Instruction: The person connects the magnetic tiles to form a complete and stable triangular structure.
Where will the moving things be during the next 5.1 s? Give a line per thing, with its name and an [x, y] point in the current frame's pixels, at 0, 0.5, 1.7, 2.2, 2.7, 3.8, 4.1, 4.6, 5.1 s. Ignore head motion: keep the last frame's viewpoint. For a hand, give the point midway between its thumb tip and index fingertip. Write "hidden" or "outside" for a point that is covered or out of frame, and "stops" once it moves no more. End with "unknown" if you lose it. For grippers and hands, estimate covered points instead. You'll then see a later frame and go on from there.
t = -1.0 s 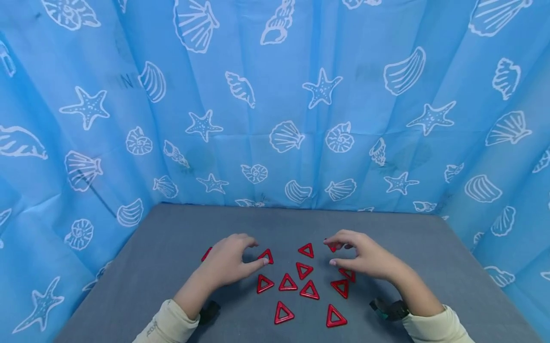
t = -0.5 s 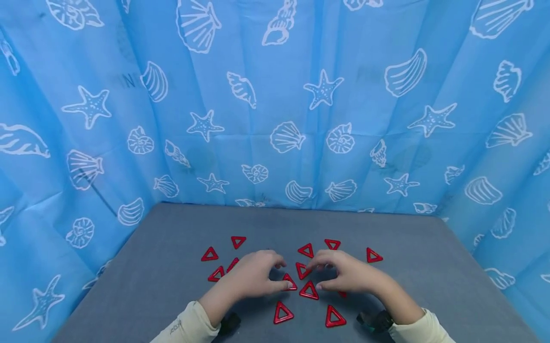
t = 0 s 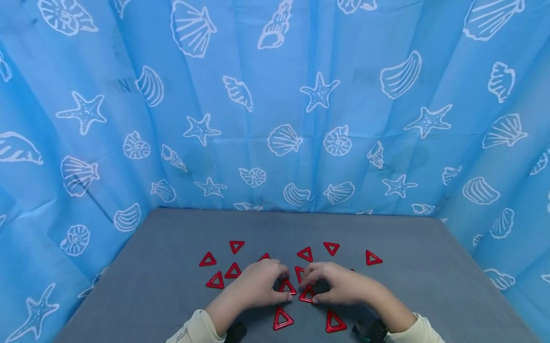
red and yellow triangular magnetic tile: [308, 294] [309, 295] [310, 301] [310, 303] [308, 307] [305, 311] [303, 306] [301, 297] [298, 293]
left hand: [297, 289] [292, 290] [290, 293] [288, 293] [289, 293] [288, 294] [288, 295] stops
right hand: [311, 295] [312, 296] [316, 300] [318, 301] [316, 304] [313, 308] [312, 305] [310, 296] [308, 291]

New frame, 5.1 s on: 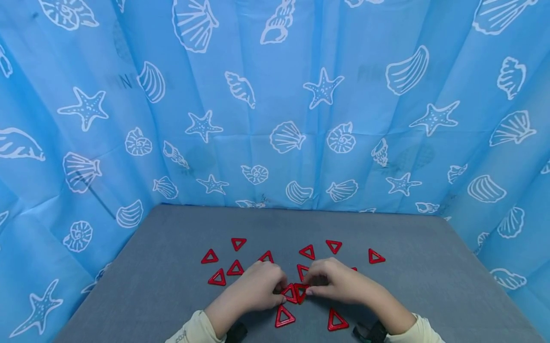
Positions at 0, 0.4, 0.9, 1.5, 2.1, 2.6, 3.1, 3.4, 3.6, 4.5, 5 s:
red and yellow triangular magnetic tile: hidden hidden [265, 284] [264, 286] [272, 281] [282, 284] [285, 288] [288, 289] [289, 289] hidden hidden
left hand: [291, 297] [294, 296] [277, 287] [267, 289] [276, 282] [287, 285] [287, 289] [290, 292] [291, 293] [297, 298] [298, 298]

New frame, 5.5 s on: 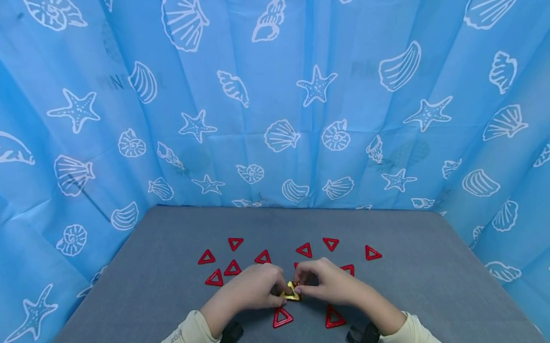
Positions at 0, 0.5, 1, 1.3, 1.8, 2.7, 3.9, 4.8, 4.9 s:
red and yellow triangular magnetic tile: [297, 290] [297, 290] [297, 290] [295, 292] [297, 293] [297, 292] [298, 277] [295, 281] [298, 283]
right hand: [301, 289] [300, 290] [300, 289] [299, 289] [300, 289] [301, 289] [307, 272] [306, 276] [306, 277]

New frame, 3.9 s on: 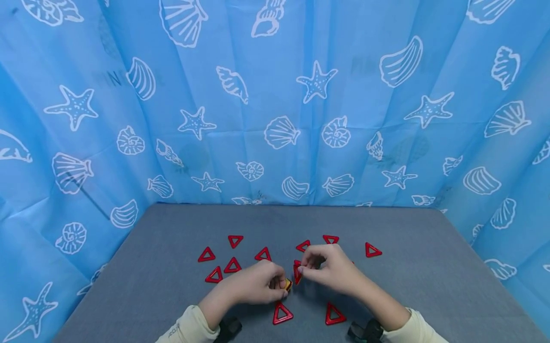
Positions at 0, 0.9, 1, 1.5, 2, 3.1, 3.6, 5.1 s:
red and yellow triangular magnetic tile: [298, 274] [295, 279] [298, 281] [299, 283] [293, 281] [297, 284] stops
left hand: [291, 294] [292, 294] [291, 294] [291, 291] [293, 286] [294, 291] [278, 267] [266, 266]
right hand: [307, 270] [306, 274] [306, 275] [306, 277] [301, 280] [299, 287] [301, 287] [307, 286]

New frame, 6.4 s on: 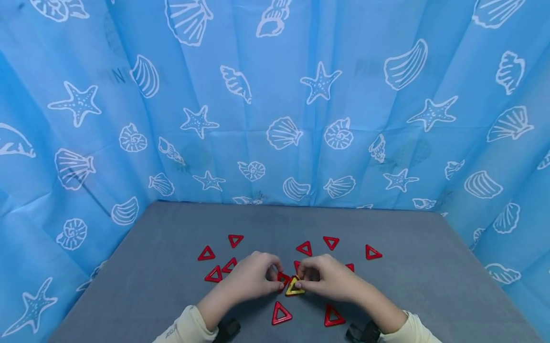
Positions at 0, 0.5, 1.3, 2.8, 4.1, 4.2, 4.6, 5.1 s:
red and yellow triangular magnetic tile: [294, 287] [293, 288] [292, 289] [279, 268] stops
red and yellow triangular magnetic tile: [294, 288] [293, 288] [293, 289] [280, 267] stops
red and yellow triangular magnetic tile: [293, 281] [293, 282] [293, 283] [278, 263] stops
red and yellow triangular magnetic tile: [283, 280] [286, 283] [288, 286] [274, 266] stops
red triangular magnetic tile: [281, 313] [281, 313] [281, 313] [281, 313] [285, 302] [285, 301] [288, 302] [290, 300]
left hand: [290, 282] [295, 281] [297, 283] [282, 263] [283, 308] [284, 307] stops
right hand: [303, 284] [303, 285] [299, 286] [316, 269] [345, 284] [346, 284] [342, 283] [340, 284]

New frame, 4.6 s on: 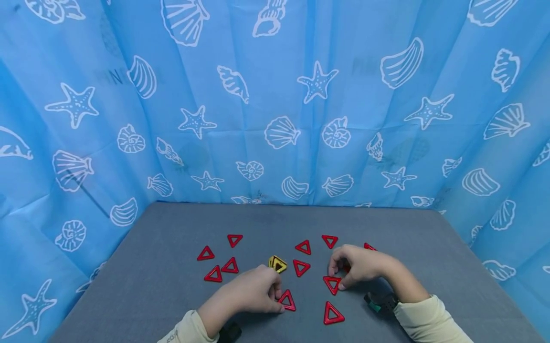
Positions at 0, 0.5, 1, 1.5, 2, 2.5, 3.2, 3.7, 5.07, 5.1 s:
red triangular magnetic tile: [333, 284] [328, 285] [320, 285] [307, 290] [298, 295] [298, 295] [295, 292] [294, 292] [289, 292] [289, 292]
left hand: [286, 306] [287, 305] [286, 306] [286, 306] [287, 305] [287, 305] [289, 305] [293, 290] [287, 297] [287, 297]
right hand: [340, 282] [339, 282] [331, 283] [320, 288] [311, 291] [312, 291] [307, 287] [306, 287] [313, 291] [314, 292]

